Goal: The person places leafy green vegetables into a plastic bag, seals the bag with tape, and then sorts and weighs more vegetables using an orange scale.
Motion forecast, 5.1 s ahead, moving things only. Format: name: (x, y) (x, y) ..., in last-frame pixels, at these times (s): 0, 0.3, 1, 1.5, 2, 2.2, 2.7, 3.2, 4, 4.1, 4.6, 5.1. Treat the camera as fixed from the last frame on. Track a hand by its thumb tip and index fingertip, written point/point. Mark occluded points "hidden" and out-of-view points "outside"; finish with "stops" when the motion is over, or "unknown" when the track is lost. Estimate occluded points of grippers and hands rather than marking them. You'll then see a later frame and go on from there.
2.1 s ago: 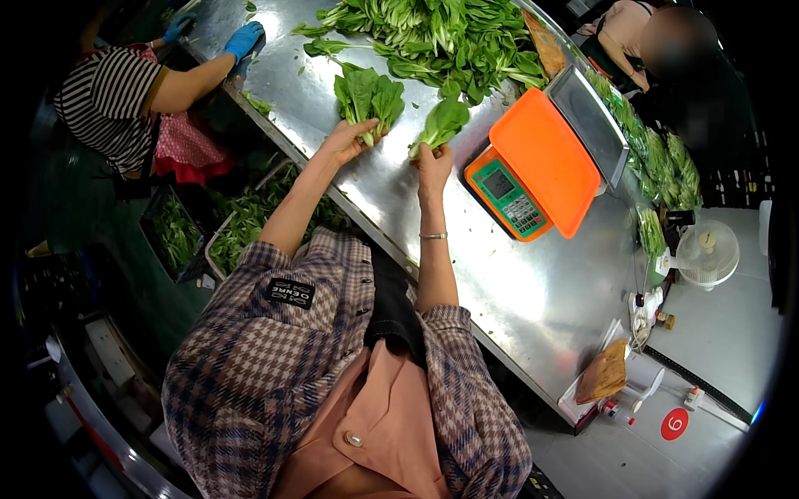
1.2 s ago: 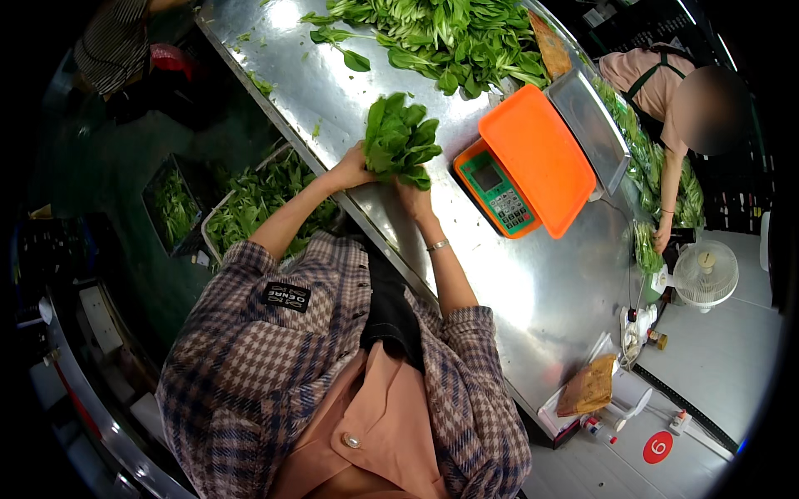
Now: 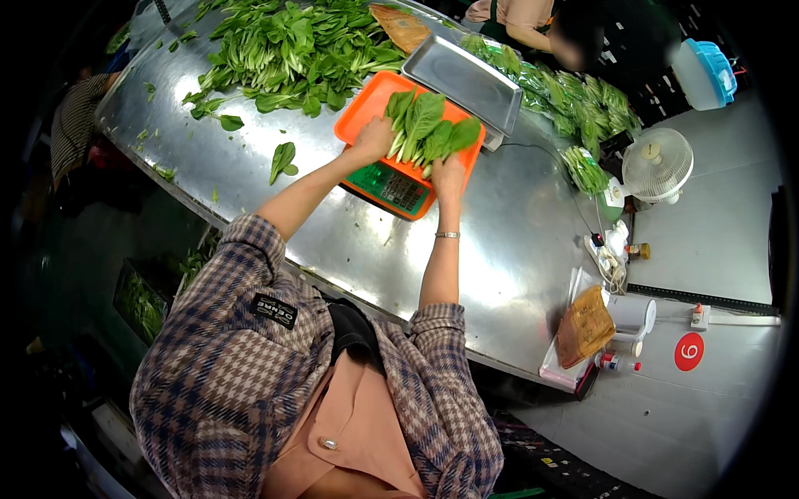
bunch of bok choy: hidden hidden hidden hidden hidden hidden hidden hidden hidden hidden (277, 131) (203, 181)
loose handful of leafy greens: hidden hidden hidden (283, 54) (283, 54) (276, 39) (275, 34) (275, 37) (236, 137) stops
left hand: (400, 133)/(392, 123) (328, 140)/(317, 126) (407, 144)/(400, 130) (381, 150)/(378, 137) (279, 83)/(277, 84) (297, 68)/(295, 75) (291, 74)/(291, 72) (290, 70)/(292, 73) (220, 195)/(214, 190) (221, 198)/(219, 191) (259, 193)/(263, 188) (220, 190)/(226, 183)
right hand: (436, 156)/(447, 164) (445, 167)/(454, 180) (441, 175)/(443, 181) (414, 137)/(420, 141) (300, 63)/(313, 59) (298, 60)/(315, 59) (295, 70)/(307, 67) (292, 65)/(305, 72) (309, 121)/(318, 106) (299, 82)/(302, 71) (280, 164)/(285, 165) (243, 178)/(239, 178)

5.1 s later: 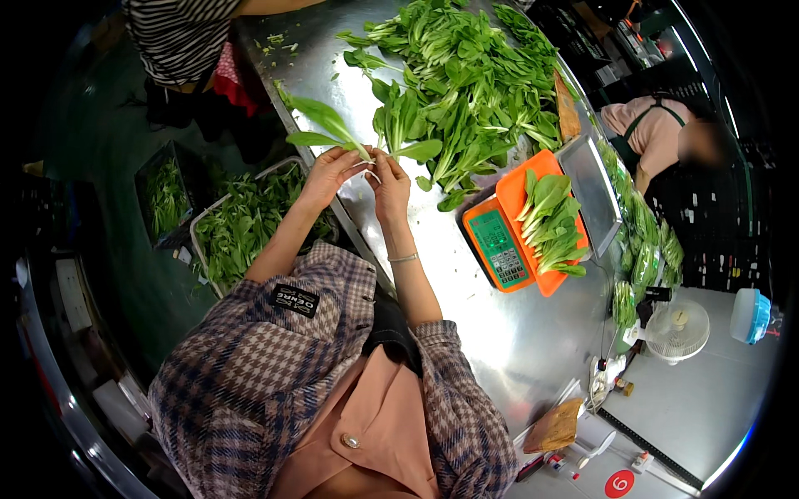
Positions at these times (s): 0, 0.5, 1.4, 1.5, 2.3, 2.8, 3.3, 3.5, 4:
bunch of bok choy: (340, 131) (312, 128) (358, 125) (357, 126) (371, 131) (391, 153) (400, 141) (380, 170) (427, 163)
left hand: (352, 151)/(361, 149) (326, 152)/(331, 144) (362, 160)/(369, 157) (363, 161)/(368, 158) (366, 171)/(376, 167) (373, 187)/(381, 186) (378, 177)/(388, 175) (374, 184)/(385, 181) (385, 190)/(390, 175)
right hand: (383, 157)/(376, 152) (400, 154)/(405, 155) (378, 167)/(382, 162) (379, 165)/(386, 159) (389, 157)/(396, 148) (425, 141)/(423, 131) (457, 112)/(456, 108) (371, 158)/(368, 132) (398, 174)/(390, 171)

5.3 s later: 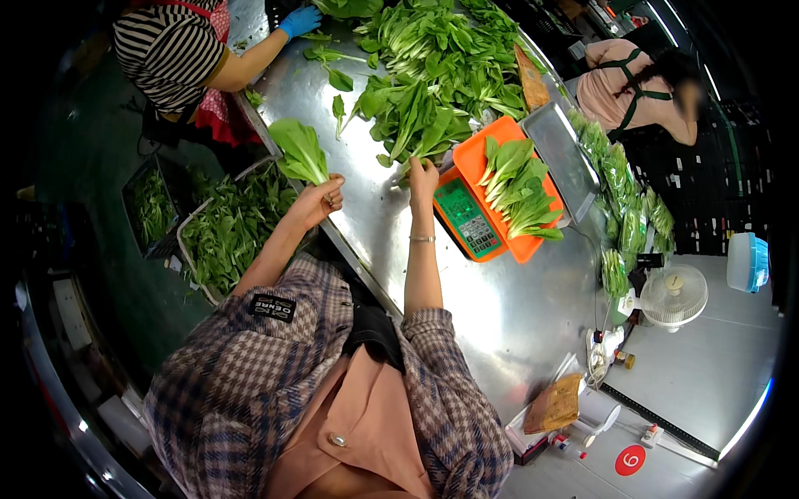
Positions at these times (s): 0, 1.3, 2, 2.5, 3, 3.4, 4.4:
bunch of bok choy: (303, 155) (323, 163) (317, 147) (281, 145) (288, 151) (302, 153) (266, 145)
left hand: (338, 181)/(342, 180) (334, 193)/(344, 188) (342, 180)/(348, 179) (303, 174)/(310, 167) (313, 179)/(319, 174) (334, 181)/(339, 175) (302, 164)/(298, 157)
right hand: (411, 157)/(411, 162) (377, 149)/(388, 159) (356, 182)/(362, 172) (407, 146)/(418, 143) (406, 156)/(413, 158) (353, 178)/(360, 171) (345, 176)/(348, 174)

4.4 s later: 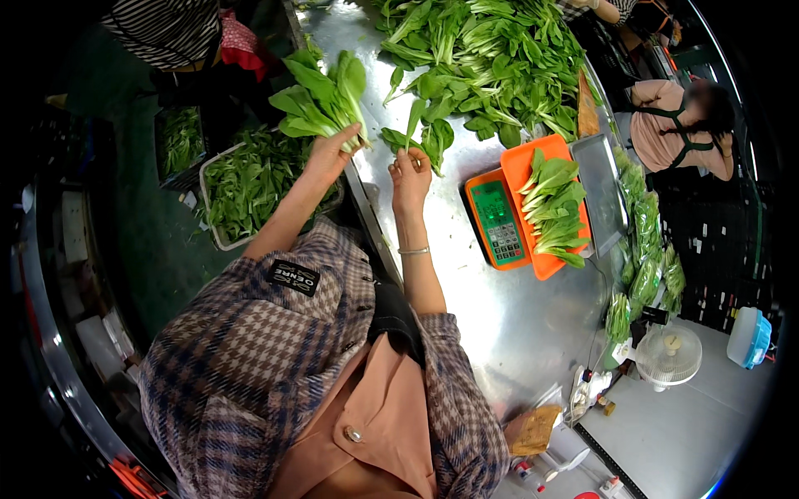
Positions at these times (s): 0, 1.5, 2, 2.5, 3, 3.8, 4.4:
bunch of bok choy: (325, 100) (334, 109) (306, 97) (278, 75) (305, 105) (350, 90) (317, 77)
left hand: (356, 128)/(353, 121) (357, 125)/(363, 118) (327, 123)/(333, 115) (309, 112)/(319, 94) (334, 142)/(339, 131) (380, 131)/(383, 123) (333, 116)/(344, 104)
right hand: (396, 152)/(399, 151) (404, 144)/(389, 152) (426, 164)/(437, 165) (406, 114)/(405, 106) (467, 117)/(476, 114) (392, 143)/(397, 138) (399, 117)/(410, 127)

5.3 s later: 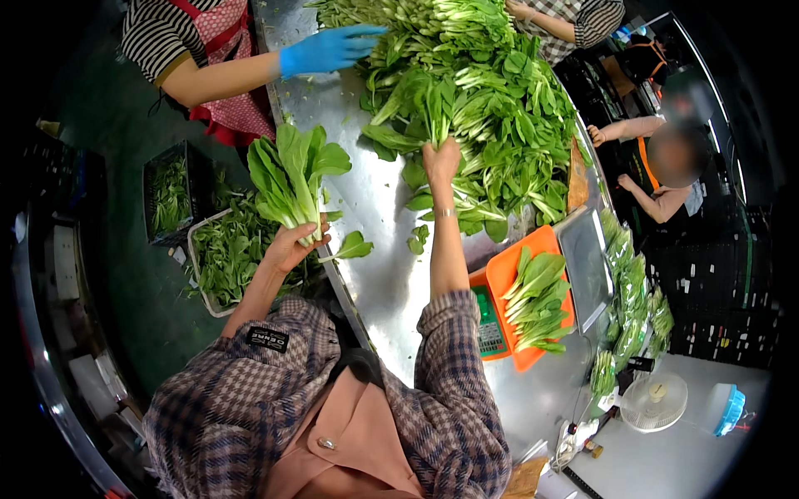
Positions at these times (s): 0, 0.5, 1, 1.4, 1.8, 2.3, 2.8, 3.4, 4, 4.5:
bunch of bok choy: (295, 178) (325, 174) (291, 166) (335, 176) (331, 171) (308, 160) (327, 172) (315, 176) (330, 180) (340, 180)
left hand: (313, 224)/(321, 211) (338, 215)/(348, 200) (319, 200)/(325, 188) (351, 213)/(356, 207) (344, 210)/(349, 204) (326, 198)/(334, 188) (342, 213)/(345, 200) (340, 206)/(347, 197) (342, 214)/(351, 209) (350, 215)/(356, 206)
right hand: (427, 149)/(444, 145) (409, 222)/(418, 214) (402, 213)/(399, 211) (354, 227)/(366, 216) (355, 223)/(360, 216) (369, 219)/(366, 224) (352, 223)/(357, 215) (385, 224)/(382, 215) (347, 230)/(356, 219) (379, 212)/(376, 210)

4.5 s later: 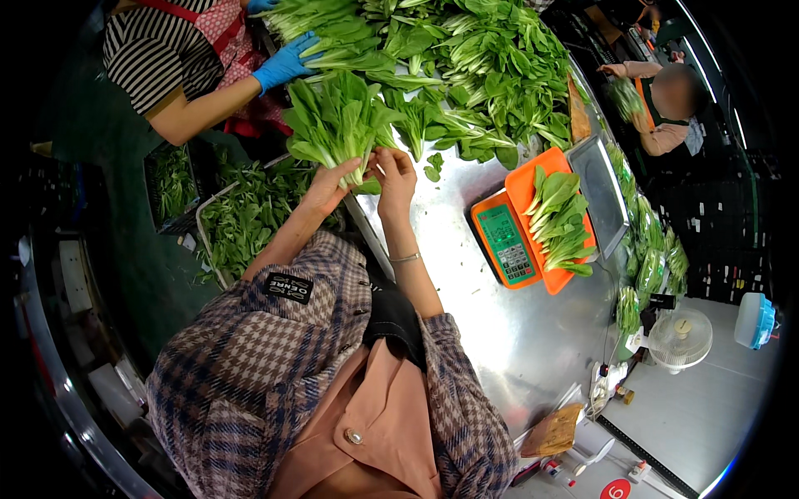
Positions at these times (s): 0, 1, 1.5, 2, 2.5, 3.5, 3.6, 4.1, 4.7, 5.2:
bunch of bok choy: (340, 125) (236, 108) (302, 119) (335, 125) (261, 104) (327, 125) (328, 126) (309, 120) (332, 120) (329, 120)
left hand: (354, 159)/(359, 150) (275, 126)/(278, 117) (339, 147)/(342, 140) (352, 156)/(355, 148) (293, 127)/(298, 124) (351, 155)/(353, 148) (346, 156)/(349, 151) (335, 146)/(339, 138) (348, 150)/(352, 142) (342, 146)/(346, 138)
right hand: (385, 151)/(381, 150) (399, 160)/(407, 157) (385, 159)/(391, 156) (367, 165)/(369, 165) (387, 153)/(384, 159) (360, 163)/(363, 156) (365, 160)/(368, 158) (419, 141)/(420, 142) (363, 158)/(368, 152) (367, 149)/(367, 147)

